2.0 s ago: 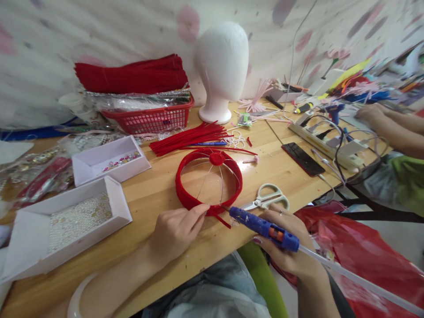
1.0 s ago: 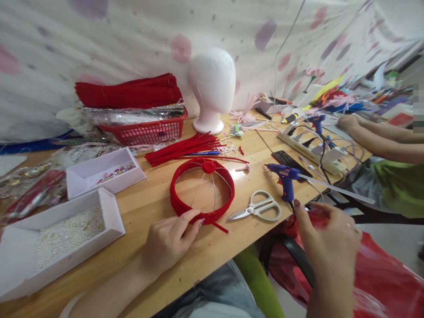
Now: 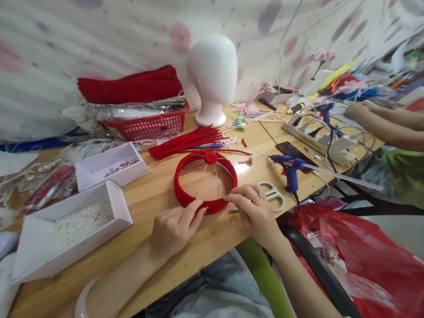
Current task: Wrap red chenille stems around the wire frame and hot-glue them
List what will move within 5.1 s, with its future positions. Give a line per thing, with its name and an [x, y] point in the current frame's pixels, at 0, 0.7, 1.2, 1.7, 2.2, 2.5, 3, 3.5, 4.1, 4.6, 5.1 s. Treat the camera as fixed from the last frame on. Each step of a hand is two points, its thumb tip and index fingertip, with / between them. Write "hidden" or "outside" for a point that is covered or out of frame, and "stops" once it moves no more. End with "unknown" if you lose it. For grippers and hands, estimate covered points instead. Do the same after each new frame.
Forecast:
left hand: [201, 207]/[200, 201] [192, 208]/[202, 200] [196, 209]/[203, 199] [196, 209]/[204, 199] [194, 211]/[203, 200] [195, 209]/[202, 199] [201, 211]/[203, 197] [201, 209]/[203, 199] [185, 202]/[191, 196] [209, 202]/[214, 200] [214, 201]/[213, 201]
right hand: [239, 200]/[223, 198] [237, 199]/[220, 197] [239, 203]/[221, 198] [236, 202]/[224, 198] [238, 201]/[227, 197] [239, 200]/[227, 195] [238, 201]/[228, 193] [231, 197]/[224, 196] [227, 202]/[216, 199] [230, 202]/[220, 200] [286, 178]/[302, 173]

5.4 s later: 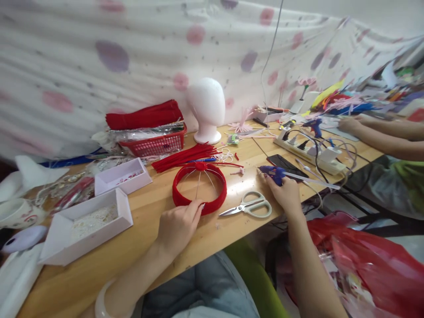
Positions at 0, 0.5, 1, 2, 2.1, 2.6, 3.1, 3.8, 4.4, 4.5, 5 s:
blue hot glue gun: [274, 174] [246, 226] [232, 220] [235, 220] [235, 221] [258, 225] [280, 203] [274, 176] stops
left hand: [199, 204]/[200, 205] [197, 204]/[197, 205] [197, 204]/[197, 205] [198, 205]/[198, 205] [198, 205]/[198, 205] [197, 207]/[199, 205] [195, 221]/[197, 204] [194, 230]/[199, 205] stops
right hand: [266, 174]/[267, 178] [235, 228]/[238, 231] [223, 224]/[230, 228] [226, 225]/[229, 225] [226, 225]/[230, 225] [247, 228]/[251, 231] [268, 202]/[267, 206] [273, 192]/[287, 192] [212, 202]/[214, 197] stops

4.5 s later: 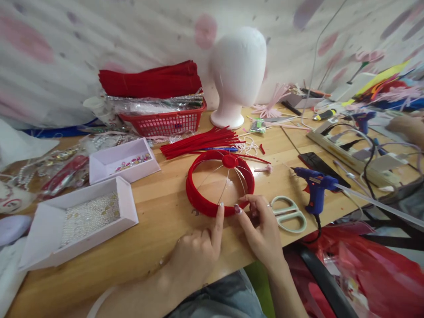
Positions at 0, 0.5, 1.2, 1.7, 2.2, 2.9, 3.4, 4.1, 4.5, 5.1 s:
left hand: [211, 235]/[222, 207] [210, 235]/[219, 208] [214, 236]/[221, 211] [214, 236]/[222, 208] [213, 236]/[220, 208] [214, 235]/[220, 206] [212, 235]/[221, 205] [212, 237]/[221, 208] [214, 235]/[225, 211] [235, 258]/[232, 265]

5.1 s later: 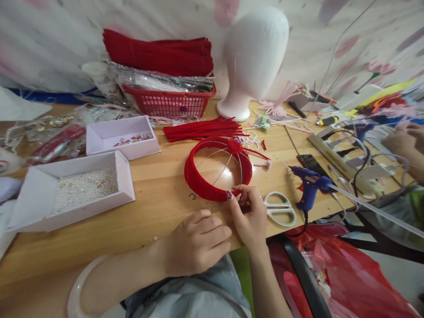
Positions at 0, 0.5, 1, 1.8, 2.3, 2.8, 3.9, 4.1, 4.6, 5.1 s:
left hand: [230, 240]/[225, 246] [234, 256]/[218, 252] [228, 233]/[234, 228] [225, 228]/[219, 232] [217, 225]/[237, 221] [234, 224]/[247, 182] [194, 194]/[196, 187] [196, 175]/[193, 153] [204, 182]/[204, 148] [222, 202]/[227, 199]
right hand: [230, 194]/[233, 191] [229, 193]/[232, 192] [229, 193]/[232, 192] [235, 195]/[234, 183] [263, 222]/[246, 234] [226, 277]/[224, 211] [248, 203]/[245, 183] [232, 183]/[249, 160] [224, 188]/[246, 160] [231, 196]/[259, 168]

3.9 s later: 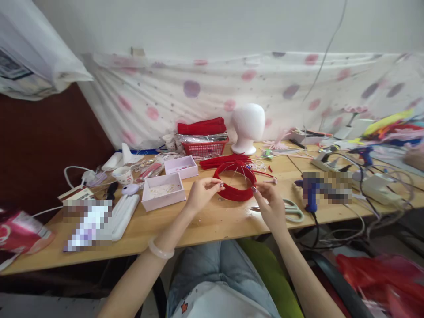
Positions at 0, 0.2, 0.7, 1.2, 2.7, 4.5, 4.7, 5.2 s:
left hand: [222, 185]/[223, 184] [222, 181]/[220, 169] [227, 187]/[225, 167] [238, 191]/[241, 191] [249, 200]/[243, 202] [263, 199]/[256, 191] [256, 195]/[253, 191] [231, 186]/[228, 191]
right hand: [252, 190]/[252, 184] [244, 186]/[254, 174] [240, 191]/[252, 174] [244, 190]/[260, 176] [246, 200]/[251, 176] [243, 181]/[258, 166] [253, 177]/[260, 168] [250, 178]/[259, 170]

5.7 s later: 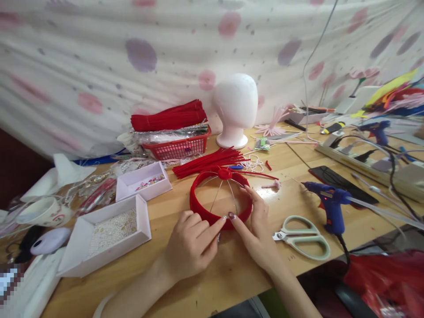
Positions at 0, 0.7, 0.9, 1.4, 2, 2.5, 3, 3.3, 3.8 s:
round wire frame wrapped in red chenille: [221, 199] [219, 200] [219, 199] [219, 198] [217, 199] [213, 194] stops
single red chenille stem: hidden hidden hidden hidden hidden hidden hidden [213, 123] [233, 202]
left hand: [214, 233]/[226, 219] [212, 238]/[222, 212] [213, 241]/[222, 211] [210, 239]/[218, 211] [215, 240]/[215, 241] [223, 267]/[205, 267] [213, 238]/[209, 248] [207, 232]/[213, 230] [204, 227]/[209, 231]
right hand: [233, 212]/[245, 188] [231, 215]/[241, 193] [231, 215]/[241, 193] [232, 215]/[241, 192] [229, 218]/[239, 199] [223, 160]/[222, 163] [207, 164]/[207, 158] [225, 132]/[224, 134] [243, 204]/[239, 208]

